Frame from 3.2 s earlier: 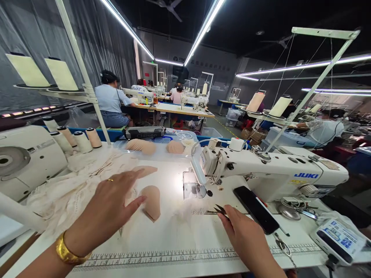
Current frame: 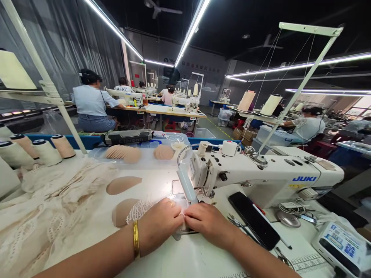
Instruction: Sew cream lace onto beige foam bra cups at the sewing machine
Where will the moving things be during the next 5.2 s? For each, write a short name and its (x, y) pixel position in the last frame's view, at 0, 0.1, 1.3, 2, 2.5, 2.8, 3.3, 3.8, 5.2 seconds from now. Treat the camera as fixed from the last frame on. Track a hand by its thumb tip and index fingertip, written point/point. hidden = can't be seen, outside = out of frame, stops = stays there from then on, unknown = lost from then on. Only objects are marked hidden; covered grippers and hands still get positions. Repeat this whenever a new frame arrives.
cream lace piece: (145, 210) (145, 209) (156, 193) (155, 190) (148, 197) (151, 234) (160, 255) (162, 248) (194, 246)
beige foam bra cup: hidden hidden hidden hidden hidden (149, 258) outside outside (190, 219)
left hand: (172, 219)/(174, 229) (174, 215)/(175, 224) (186, 210)/(186, 210) unknown
right hand: (190, 218)/(188, 225) (196, 215)/(189, 220) (200, 216)/(189, 212) (199, 215)/(189, 211) (190, 213)/(187, 205) (181, 247)/(180, 228) (198, 241)/(187, 218) (188, 251)/(194, 216) (200, 213)/(191, 216)

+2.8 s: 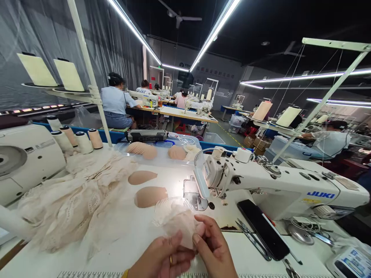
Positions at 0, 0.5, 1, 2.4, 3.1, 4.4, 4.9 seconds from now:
cream lace piece: (171, 219) (180, 234) (180, 230) (204, 241) (202, 238) (201, 220) (193, 206)
beige foam bra cup: (181, 228) (190, 248) (192, 240) (202, 221) (200, 217) (195, 199) (194, 206)
left hand: (183, 236)/(193, 242) (184, 243)/(188, 225) (182, 222)/(186, 214) (194, 227)/(193, 236) (188, 222)/(189, 227) unknown
right hand: (194, 235)/(193, 221) (211, 232)/(199, 213) (201, 239)/(204, 213) (210, 211)/(201, 213) (213, 213)/(202, 211) (217, 203)/(211, 207) (202, 220)/(200, 212)

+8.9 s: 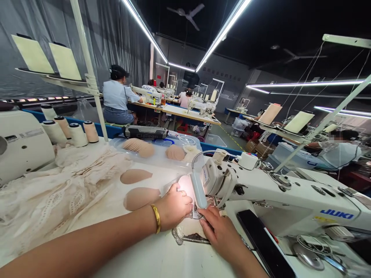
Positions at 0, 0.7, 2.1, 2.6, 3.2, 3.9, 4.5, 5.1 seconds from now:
cream lace piece: hidden (75, 223) outside outside (155, 200) (153, 200) (155, 198) (162, 190)
beige foam bra cup: (141, 198) (141, 198) (155, 243) (174, 250) hidden hidden hidden hidden
left hand: (190, 213)/(186, 213) (93, 203)/(91, 210) (154, 235)/(147, 239) outside/(181, 252) (169, 234)/(168, 244) (180, 222)/(181, 226) (185, 219)/(187, 222) (188, 214)/(189, 215)
right hand: (203, 218)/(196, 212) (187, 243)/(180, 245) (186, 219)/(176, 229) (176, 256)/(174, 272) (185, 228)/(178, 235) (202, 225)/(192, 230) (201, 226)/(189, 220) (204, 222)/(194, 216)

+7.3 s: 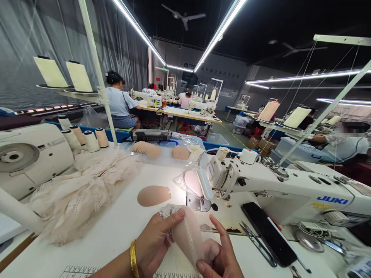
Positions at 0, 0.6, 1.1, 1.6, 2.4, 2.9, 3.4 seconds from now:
cream lace piece: (180, 224) (193, 239) (198, 239) (200, 241) (201, 231) (205, 221) (206, 217)
beige foam bra cup: (189, 236) (201, 223) (202, 220) (201, 218) (201, 212) (202, 206) (203, 205)
left hand: (188, 210)/(191, 216) (188, 234)/(190, 240) (193, 231)/(193, 236) (192, 227)/(192, 232) (182, 212)/(187, 217) (194, 208)/(193, 216) (192, 215)/(194, 217)

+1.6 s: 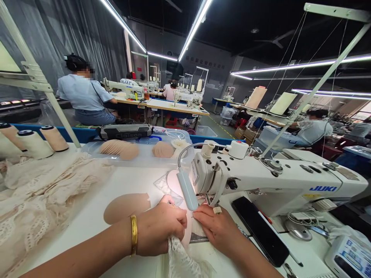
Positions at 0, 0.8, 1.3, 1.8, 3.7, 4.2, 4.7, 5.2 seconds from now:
cream lace piece: (185, 259) (186, 248) (191, 232) (192, 227) (193, 219) (194, 220) (182, 201) (177, 189)
beige foam bra cup: (187, 229) (186, 223) (188, 213) (189, 212) (189, 222) (190, 223) (184, 205) (179, 191)
left hand: (175, 243)/(176, 250) (163, 224)/(169, 232) (179, 216)/(177, 227) (176, 225)/(179, 228) unknown
right hand: (203, 218)/(192, 220) (202, 234)/(192, 244) (209, 217)/(195, 213) (210, 213)/(200, 212) (208, 210)/(200, 205) (208, 210)/(200, 207) (206, 229)/(198, 234) (203, 221)/(192, 219)

